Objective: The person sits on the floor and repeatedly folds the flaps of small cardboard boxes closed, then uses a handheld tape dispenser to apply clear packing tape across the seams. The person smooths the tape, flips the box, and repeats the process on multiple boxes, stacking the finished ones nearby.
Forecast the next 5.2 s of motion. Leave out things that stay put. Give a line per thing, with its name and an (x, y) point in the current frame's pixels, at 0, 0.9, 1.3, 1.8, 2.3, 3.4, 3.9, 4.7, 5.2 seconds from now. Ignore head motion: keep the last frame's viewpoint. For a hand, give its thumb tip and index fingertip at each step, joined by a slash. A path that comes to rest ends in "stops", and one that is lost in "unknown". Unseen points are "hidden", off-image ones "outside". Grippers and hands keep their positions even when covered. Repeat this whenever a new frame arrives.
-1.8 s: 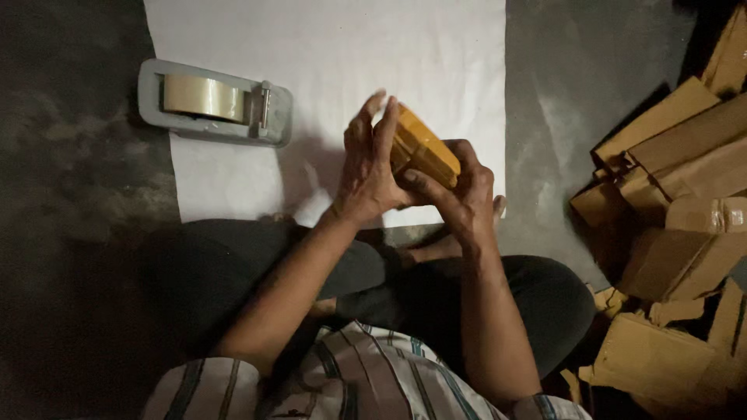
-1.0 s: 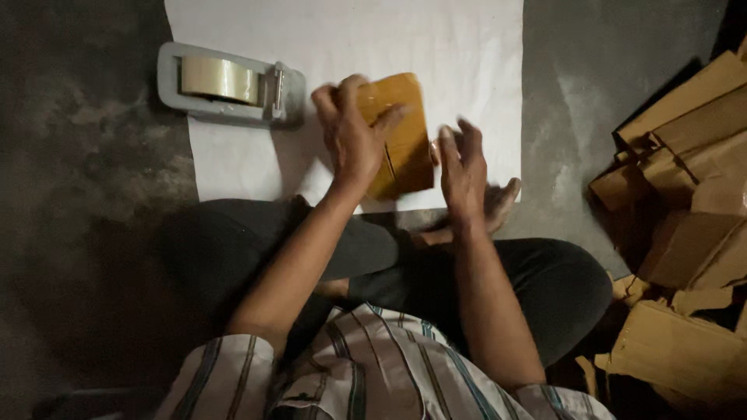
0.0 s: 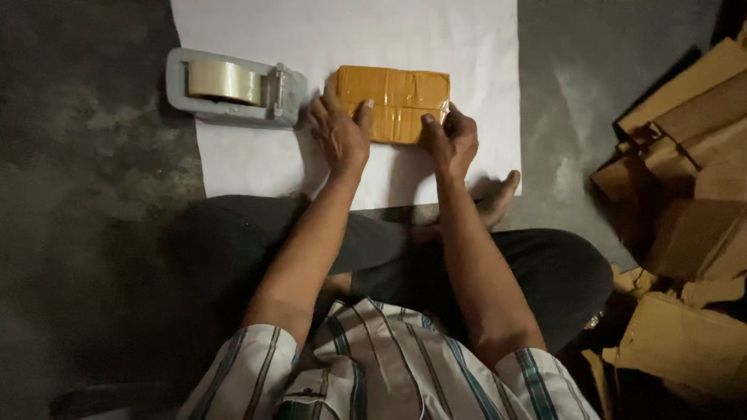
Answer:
taped flat cardboard box: (392, 105) (387, 82) (399, 94) stops
strip of clear tape: hidden hidden hidden hidden (296, 92) (322, 90) (321, 95) (422, 77) (431, 75)
left hand: (369, 105)/(328, 78) (393, 136)/(373, 84) (393, 113)/(374, 81) (373, 105)/(370, 73) (362, 111)/(367, 79) (359, 113)/(359, 91) (363, 106)/(350, 84) (375, 123)/(382, 93) (377, 127)/(382, 93)
right hand: (432, 114)/(445, 105) (420, 100)/(428, 68) (305, 87)/(308, 67) (286, 72)/(308, 64) (298, 80)/(310, 81) (326, 85)/(306, 53) (319, 82)/(302, 53) (426, 77)/(420, 49) (432, 76)/(439, 45)

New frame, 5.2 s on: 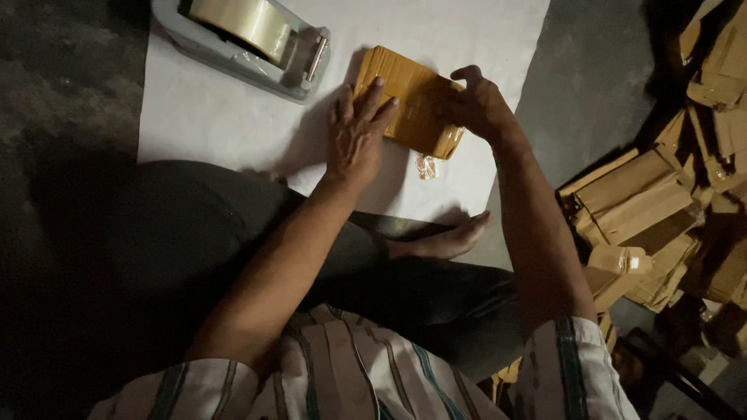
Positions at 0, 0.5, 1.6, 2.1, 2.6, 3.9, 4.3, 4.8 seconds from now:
gray tape dispenser: (243, 40) (243, 40) (243, 40) (243, 40) (243, 40) (275, 4) (295, 13) (301, 25)
right hand: (441, 102)/(455, 75) (420, 102)/(433, 65) (385, 143)/(401, 89) (405, 108)/(441, 75) (326, 35)/(335, 6) (282, 74)/(331, 35) (313, 40)/(339, 44) (325, 57)/(329, 70)

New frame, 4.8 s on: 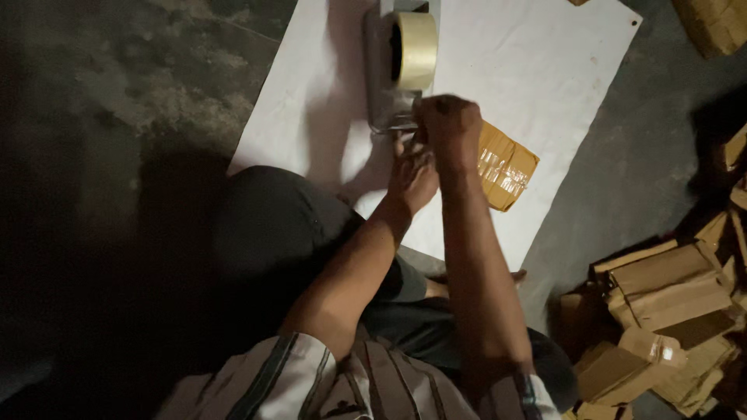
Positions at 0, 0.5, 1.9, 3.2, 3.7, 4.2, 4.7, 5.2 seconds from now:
taped flat cardboard box: (493, 163) (493, 163) (512, 186) (485, 201) (536, 214) (564, 196) (546, 195) (547, 217)
left hand: (447, 166)/(452, 138) (416, 136)/(443, 128) (451, 180)/(481, 146) (474, 174)/(457, 128) (508, 184)/(501, 140) (517, 192)/(506, 158) (537, 183)/(524, 108) (536, 197)/(513, 170)
right hand: (422, 101)/(421, 111) (416, 145)/(423, 136) (488, 156)/(508, 150) (509, 199)/(538, 205) (589, 201)/(604, 190) (560, 200)/(585, 186) (537, 201)/(587, 171) (563, 193)/(601, 179)

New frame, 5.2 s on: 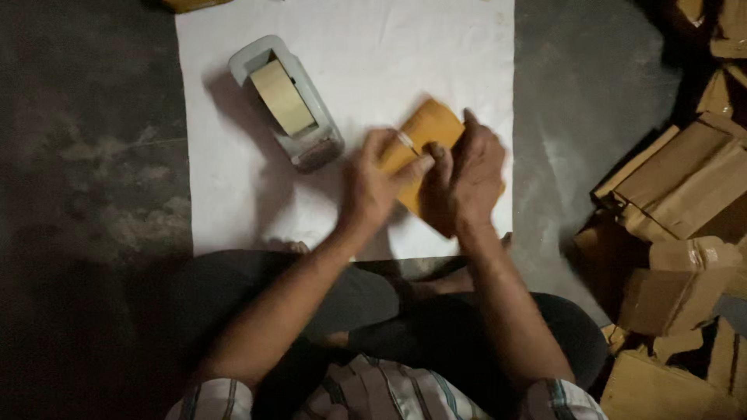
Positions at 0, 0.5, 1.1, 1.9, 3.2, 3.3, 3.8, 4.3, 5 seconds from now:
taped flat cardboard box: (434, 166) (432, 160) (429, 153) (481, 180) (424, 133) (443, 122) outside stops
left hand: (421, 152)/(397, 139) (397, 143)/(395, 146) (418, 146)/(386, 95) (443, 173)/(427, 117) (410, 129)/(397, 112) (400, 113)/(390, 108) (426, 157)/(408, 149) (417, 178)/(408, 166) (432, 275)/(426, 262)
right hand: (439, 136)/(467, 105) (489, 116)/(499, 109) (502, 110)/(520, 101) (425, 138)/(443, 89) (469, 171)/(456, 170) (472, 167)/(459, 167) outside (531, 195)/(524, 184) (507, 174)/(496, 172)

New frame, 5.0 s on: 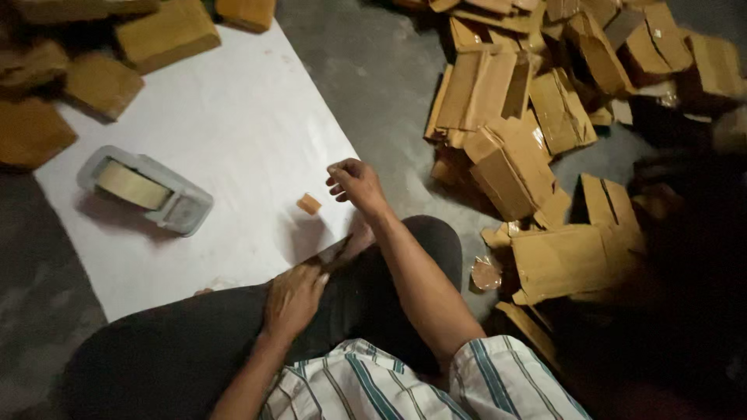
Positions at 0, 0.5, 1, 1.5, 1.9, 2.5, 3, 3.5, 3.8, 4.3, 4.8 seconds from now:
cardboard box with open flaps: outside outside hidden hidden hidden hidden hidden (386, 123) (256, 188) (258, 207) (270, 214)
left hand: (326, 277)/(319, 270) (324, 285)/(313, 286) (320, 276)/(308, 276) (300, 264)/(291, 253) (304, 272)/(296, 263) (336, 240)/(330, 193) (339, 241)/(333, 197) (325, 210)/(316, 200) (231, 238)/(217, 232) (265, 265)/(247, 228) (255, 236)/(202, 217)
right hand: (332, 169)/(330, 172) (332, 212)/(332, 212) (320, 216)/(323, 215) (316, 210)/(324, 207) (315, 216)/(318, 207) (351, 97)/(352, 80) (394, 18)/(400, 3) (421, 78)/(419, 70) (291, 178)/(290, 161) (295, 204)/(309, 202) (307, 201)/(313, 200)

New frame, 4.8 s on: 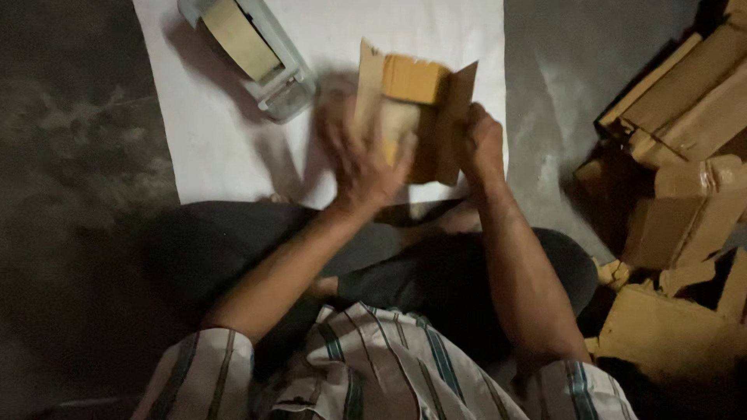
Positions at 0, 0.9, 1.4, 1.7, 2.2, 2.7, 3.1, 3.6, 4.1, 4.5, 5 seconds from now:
cardboard box with open flaps: (414, 117) (430, 112) (440, 131) (440, 136) (416, 131) (422, 137) (417, 142) (407, 142) (401, 143) (406, 140) (418, 135)
left hand: (411, 142)/(378, 96) (377, 143)/(374, 122) (394, 166)/(384, 137) (401, 148)/(365, 106) (426, 94)/(414, 78) (425, 124)/(383, 41) (441, 138)/(422, 134) (432, 121)/(427, 124) (430, 111)/(441, 118) (415, 104)/(439, 112) (423, 130)/(414, 74)
right hand: (460, 120)/(463, 121) (422, 146)/(418, 119) (425, 115)/(431, 112) (430, 108)/(427, 111) (397, 129)/(403, 98) (384, 135)/(377, 114) (480, 164)/(485, 147) (461, 153)/(472, 133) (457, 157)/(463, 129) (461, 150)/(475, 121) (428, 175)/(469, 167)

